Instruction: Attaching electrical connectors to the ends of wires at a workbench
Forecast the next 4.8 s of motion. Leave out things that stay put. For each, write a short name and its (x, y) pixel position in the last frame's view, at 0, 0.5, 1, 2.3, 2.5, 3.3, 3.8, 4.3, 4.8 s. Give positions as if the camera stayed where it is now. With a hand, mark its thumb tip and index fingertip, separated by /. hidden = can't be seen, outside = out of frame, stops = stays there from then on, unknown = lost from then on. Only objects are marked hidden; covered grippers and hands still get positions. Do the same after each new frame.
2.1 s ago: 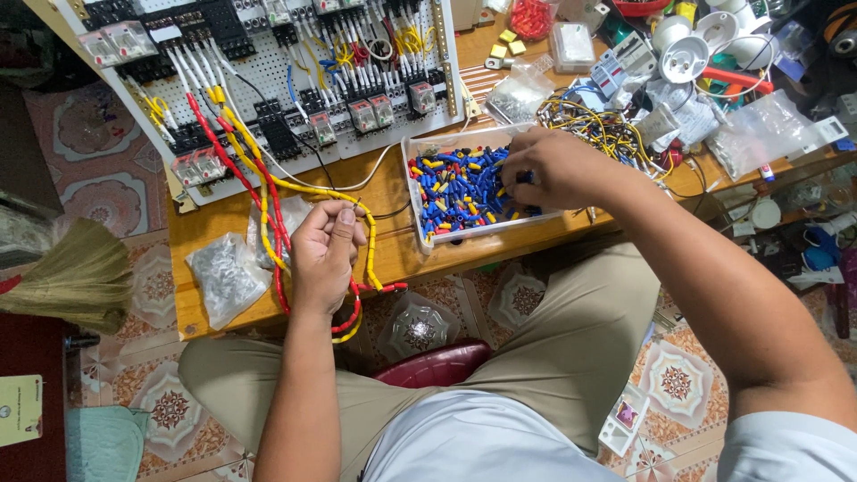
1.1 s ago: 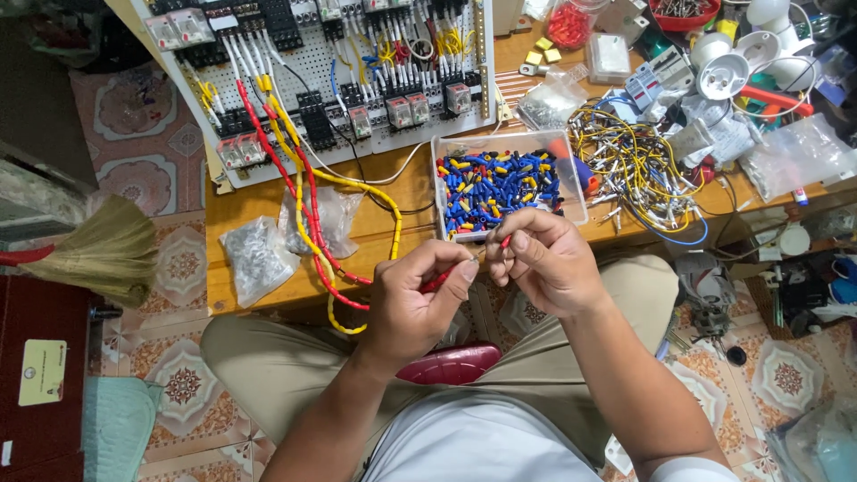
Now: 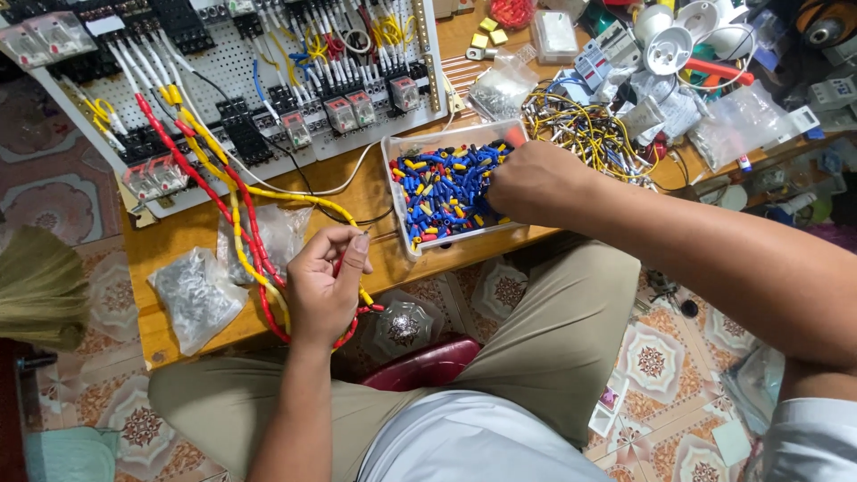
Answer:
clear plastic box of connectors: (455, 185) (469, 194) (482, 201) stops
red spiral-wrapped wire: (252, 234) (248, 246) (246, 246) (279, 232) (303, 243) (310, 292) (348, 259) (345, 246) (341, 232)
small red connector sleeve: hidden hidden hidden (676, 314) (628, 298) (540, 317) (649, 295) hidden hidden
left hand: (360, 237)/(367, 237) (358, 239)/(367, 240) (358, 236)/(366, 237) (357, 232)/(357, 229) (405, 255)/(408, 250) (514, 334)/(531, 315) (399, 305)/(400, 297) unknown
right hand: (516, 191)/(526, 196) (525, 185)/(539, 191) (542, 184)/(543, 183) (706, 309)/(666, 306) (643, 290)/(626, 287) (557, 325)/(542, 306) (655, 302)/(654, 303) (580, 409)/(577, 409) (588, 403)/(587, 400)

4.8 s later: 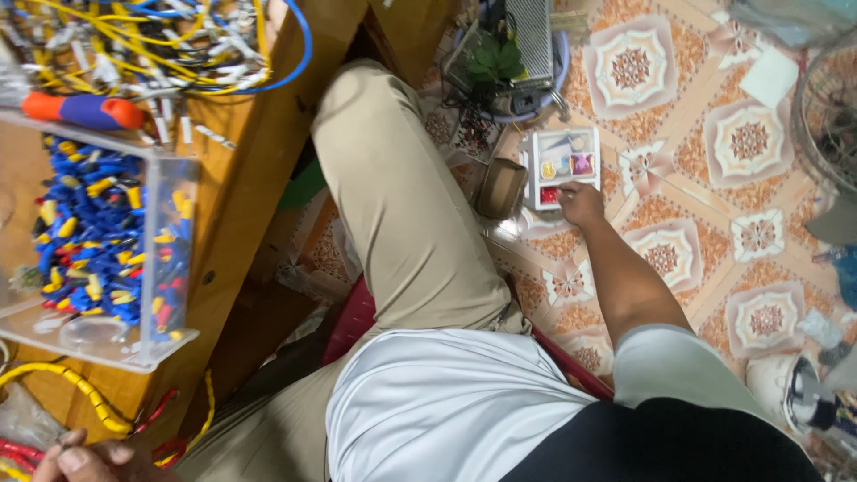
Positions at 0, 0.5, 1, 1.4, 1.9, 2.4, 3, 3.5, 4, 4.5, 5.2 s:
clear plastic box of connectors: (91, 238) (91, 238) (91, 238) (91, 238) (85, 254) (75, 259) (65, 270) (75, 267) stops
left hand: (64, 461)/(60, 445) outside outside outside (95, 418)/(87, 420) (60, 443)/(79, 436) (19, 476)/(45, 465) outside outside outside outside
right hand: (557, 194)/(557, 189) (480, 127)/(476, 120) (65, 306)/(95, 289) (111, 247)/(126, 242) (125, 263)/(131, 257) (109, 304)/(113, 292) (48, 286)/(50, 255) outside outside outside outside

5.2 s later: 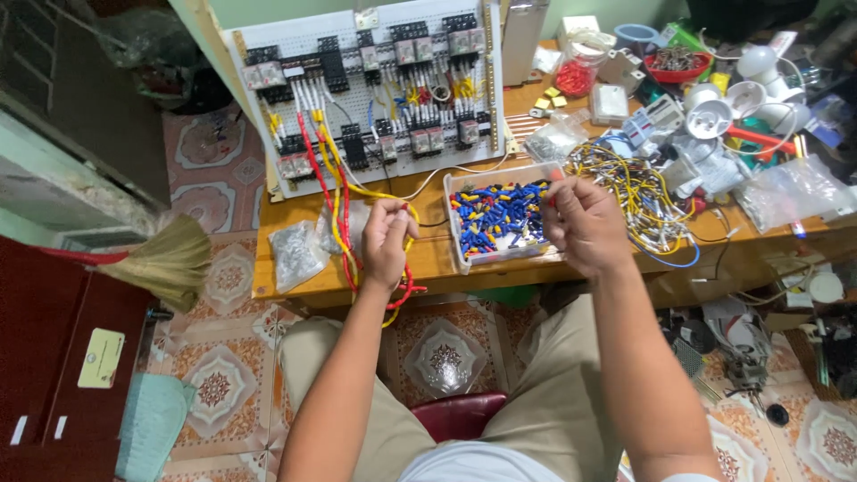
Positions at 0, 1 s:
right hand: (560, 187)/(547, 192) (511, 182)/(511, 169)

